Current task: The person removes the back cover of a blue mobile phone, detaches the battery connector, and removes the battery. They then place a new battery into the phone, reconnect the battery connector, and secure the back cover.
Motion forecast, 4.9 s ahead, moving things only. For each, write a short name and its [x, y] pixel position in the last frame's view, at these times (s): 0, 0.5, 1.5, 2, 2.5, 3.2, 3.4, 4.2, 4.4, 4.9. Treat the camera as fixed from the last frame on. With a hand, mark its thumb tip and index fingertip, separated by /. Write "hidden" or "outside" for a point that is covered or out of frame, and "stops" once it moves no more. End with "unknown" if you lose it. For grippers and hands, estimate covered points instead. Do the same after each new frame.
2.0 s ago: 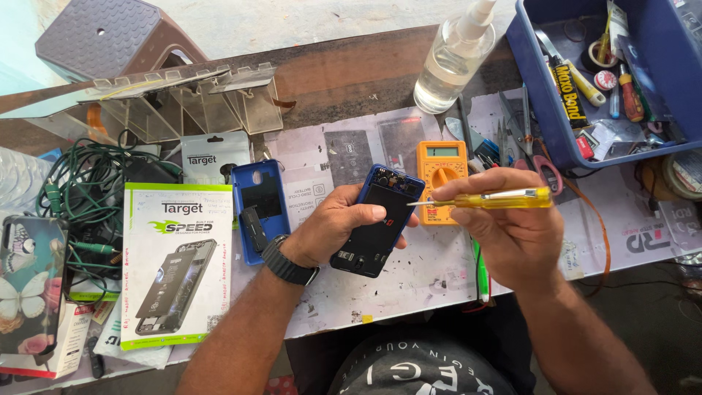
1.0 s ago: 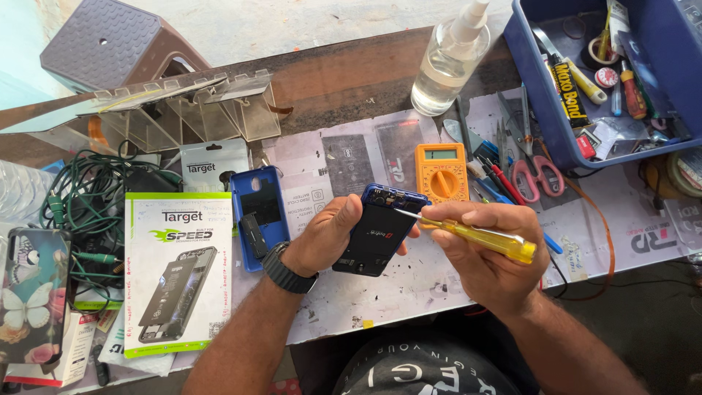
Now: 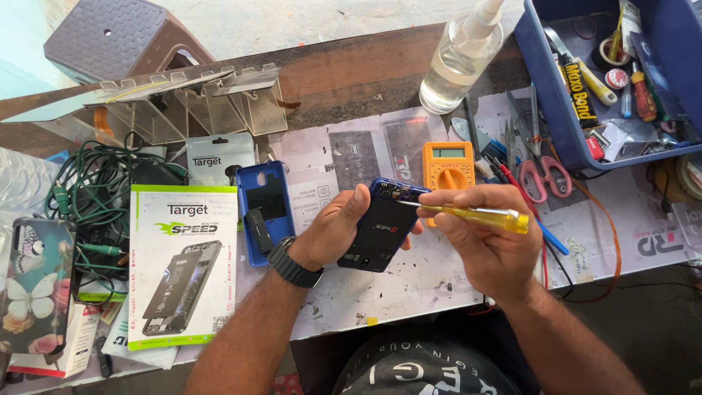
blue mobile phone: [383, 224] [376, 222] [376, 223] [378, 224] [378, 223] [376, 224] [377, 225] [372, 215] [360, 204] [360, 196]
black phone battery: [384, 227] [378, 223] [379, 224] [380, 225] [380, 224] [379, 224] [380, 225] [364, 299] stops
yellow-handled screwdriver: [468, 214] [458, 183] [456, 168] [453, 163] [449, 159] [452, 179] [453, 175] [463, 302] [425, 254] [428, 264]
left hand: [356, 190]/[408, 209] [356, 180]/[407, 198] [359, 179]/[407, 205] [361, 178]/[406, 203] [361, 178]/[407, 202] [358, 175]/[407, 196] [360, 175]/[407, 200] [342, 163]/[397, 183] [319, 154]/[380, 171] [320, 149]/[370, 153]
right hand: [448, 221]/[463, 197] [442, 188]/[449, 174] [442, 171]/[443, 164] [440, 164]/[432, 159] [437, 159]/[425, 162] [410, 191]/[409, 187] [413, 190]/[414, 187] [411, 276]/[415, 272] [424, 270]/[437, 259] [373, 193]/[394, 145]

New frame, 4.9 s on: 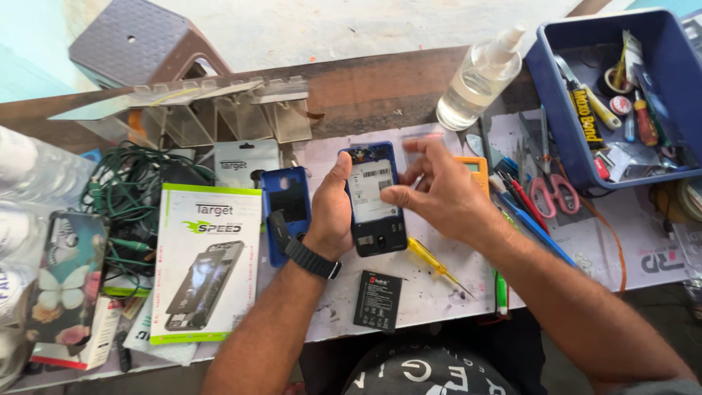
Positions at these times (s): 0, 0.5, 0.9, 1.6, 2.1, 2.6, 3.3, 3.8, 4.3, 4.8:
blue mobile phone: [375, 199] [383, 200] [385, 205] [388, 207] [389, 208] [393, 198] [401, 198] stops
left hand: [340, 153]/[386, 159] [347, 151]/[361, 162] [327, 149]/[364, 168] [335, 157]/[362, 171] [350, 164]/[364, 174] [338, 151]/[362, 173] [365, 164]/[371, 172] [364, 162]/[370, 174] [344, 154]/[370, 174] [329, 152]/[368, 170]
right hand: [389, 195]/[409, 152] [397, 210]/[390, 198] [398, 214]/[389, 199] [403, 214]/[390, 198] [406, 210]/[394, 198] [409, 200]/[396, 188] [413, 188]/[398, 182] stops

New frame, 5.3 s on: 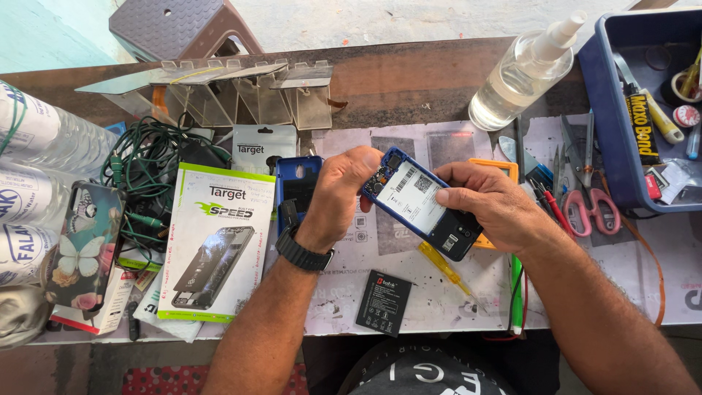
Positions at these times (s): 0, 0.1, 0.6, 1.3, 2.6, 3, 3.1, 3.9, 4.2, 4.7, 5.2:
blue mobile phone: [423, 203] [424, 203] [422, 205] [403, 225] [406, 228] stops
left hand: [371, 155]/[392, 173] [382, 164]/[393, 172] [371, 153]/[391, 172] [388, 153]/[373, 191] [383, 152]/[371, 193] [383, 152]/[371, 196] [382, 152]/[371, 196] [382, 151]/[372, 195] [383, 150]/[374, 191] stops
right hand: [442, 193]/[426, 186] [442, 193]/[426, 186] [437, 195]/[422, 188] [414, 220]/[403, 207] stops

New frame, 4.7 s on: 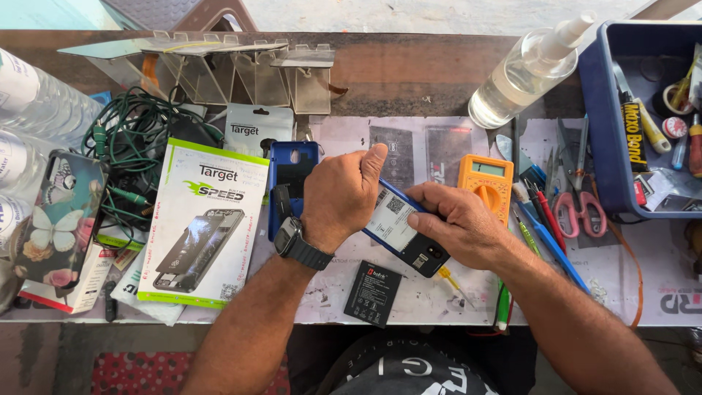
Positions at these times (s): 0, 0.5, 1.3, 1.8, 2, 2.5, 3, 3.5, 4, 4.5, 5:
blue mobile phone: [401, 225] [400, 227] [401, 217] [416, 192] stops
left hand: [383, 143]/[372, 184] [383, 145]/[373, 184] [364, 138]/[376, 181] [380, 150]/[390, 166] [381, 148]/[389, 166] [380, 149]/[389, 167] [380, 149]/[389, 167] [377, 144]/[387, 168] [349, 139]/[390, 159] [351, 146]/[389, 158] [352, 147]/[391, 158]
right hand: [411, 220]/[401, 207] [411, 220]/[401, 206] [418, 213]/[406, 199] [437, 189]/[421, 174] stops

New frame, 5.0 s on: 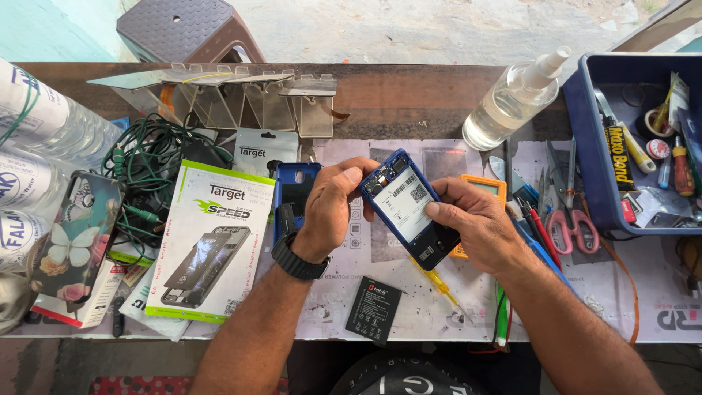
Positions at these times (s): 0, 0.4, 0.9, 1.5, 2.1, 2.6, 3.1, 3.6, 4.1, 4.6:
left hand: [353, 171]/[389, 180] [354, 171]/[388, 179] [354, 171]/[388, 181] [356, 173]/[388, 182] [356, 173]/[388, 182] [379, 173]/[387, 184] [378, 171]/[386, 184] [378, 171]/[386, 182] [378, 171]/[386, 184] [373, 168]/[381, 181]

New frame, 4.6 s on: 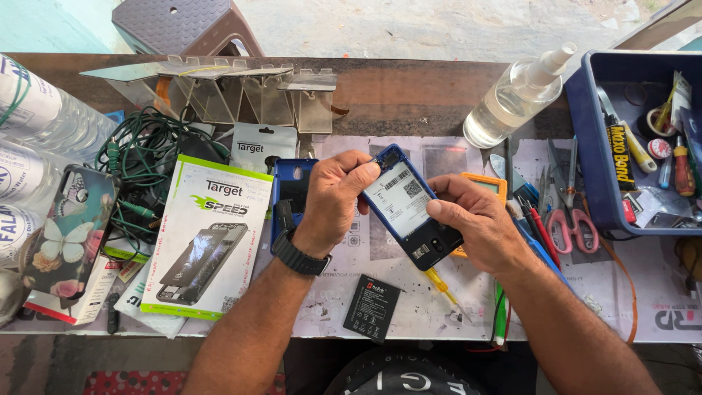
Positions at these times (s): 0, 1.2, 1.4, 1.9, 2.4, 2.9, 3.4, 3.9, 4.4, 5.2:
blue mobile phone: [410, 207] [402, 195] stops
left hand: [373, 165]/[381, 178] [363, 157]/[374, 168] [357, 152]/[371, 172] [355, 147]/[370, 176] [371, 158]/[372, 178] stops

